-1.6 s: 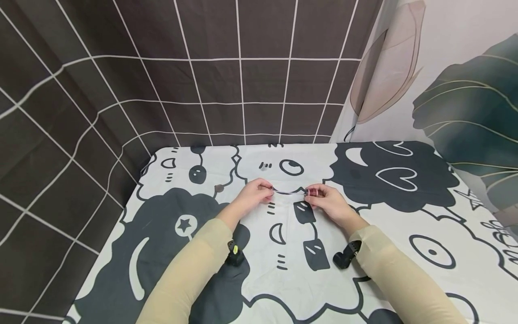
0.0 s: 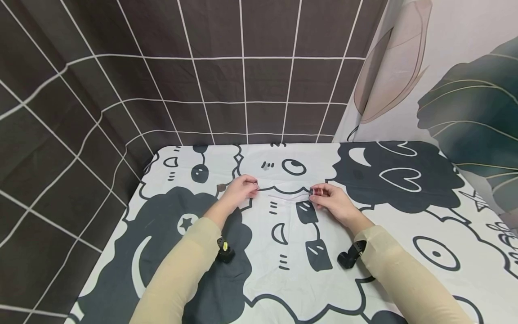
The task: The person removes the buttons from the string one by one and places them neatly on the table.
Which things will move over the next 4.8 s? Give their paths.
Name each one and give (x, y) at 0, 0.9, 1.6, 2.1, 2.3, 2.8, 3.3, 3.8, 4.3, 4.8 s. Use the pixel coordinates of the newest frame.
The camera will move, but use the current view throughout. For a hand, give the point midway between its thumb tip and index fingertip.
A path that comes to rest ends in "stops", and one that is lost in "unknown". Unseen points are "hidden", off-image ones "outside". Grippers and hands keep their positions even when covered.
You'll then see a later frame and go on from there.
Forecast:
dark red button: (255, 183) (243, 178) (236, 176) (231, 175) (231, 175) (234, 178) (234, 183) stops
left hand: (260, 184) (246, 178) (241, 178) (236, 175) (236, 177) (237, 180) (238, 185) stops

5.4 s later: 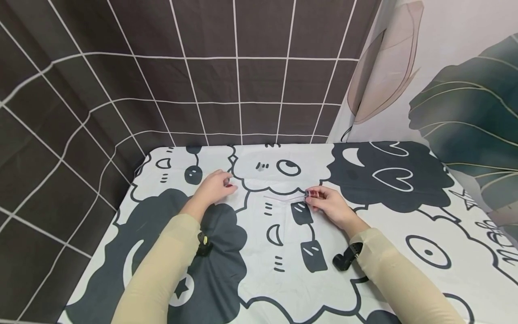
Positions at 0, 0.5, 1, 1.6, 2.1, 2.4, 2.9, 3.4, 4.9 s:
left hand: (237, 182) (246, 184) (251, 183) (256, 182) (258, 182) (260, 183) (264, 183) (267, 184) (286, 189)

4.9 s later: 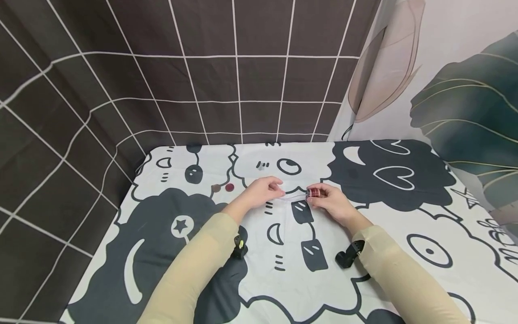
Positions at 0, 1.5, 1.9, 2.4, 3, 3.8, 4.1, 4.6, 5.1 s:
black button: (308, 193) (298, 190) (297, 190) (295, 188) (290, 187) (276, 184) (273, 183) (268, 183) (264, 182)
left hand: (287, 188) (306, 193) (306, 194) (303, 191) (299, 190) (284, 186) (281, 186) (276, 185) (272, 184)

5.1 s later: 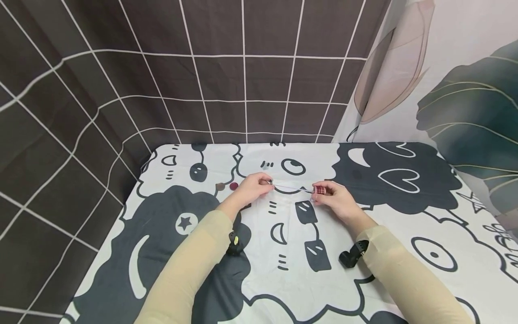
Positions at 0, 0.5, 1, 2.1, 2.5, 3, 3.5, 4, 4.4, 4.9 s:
black button: (269, 182) (264, 178) (256, 174) (249, 181) (247, 181) (248, 184) (248, 185) (248, 185) hidden hidden
left hand: (276, 184) (271, 181) (261, 175) (254, 182) (252, 182) (253, 186) (253, 187) (253, 186) (260, 183) (268, 183)

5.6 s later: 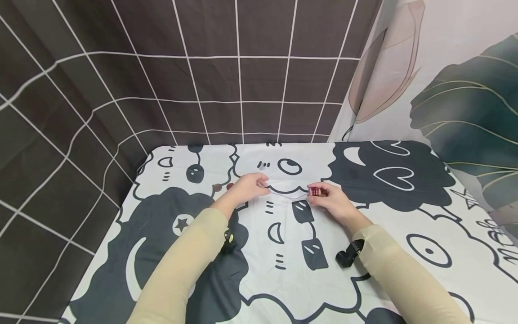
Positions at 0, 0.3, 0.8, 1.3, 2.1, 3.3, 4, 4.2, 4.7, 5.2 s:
left hand: (273, 185) (276, 186) (280, 188) (286, 190) (298, 192) (311, 196) (313, 196) (312, 195) (308, 194) (304, 192)

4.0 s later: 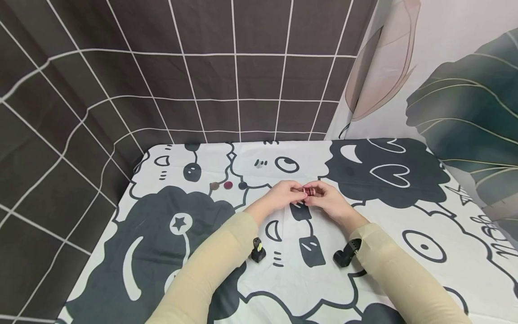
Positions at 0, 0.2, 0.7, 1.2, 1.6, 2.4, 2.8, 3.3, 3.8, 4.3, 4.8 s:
clear button: hidden hidden (297, 189) (295, 187) (290, 184) (275, 178) (268, 177) (259, 174) (256, 177) (255, 180) (255, 186)
left hand: (310, 194) (309, 193) (305, 192) (301, 190) (296, 187) (282, 181) (275, 179) (266, 176) (261, 178) (259, 181) (259, 186)

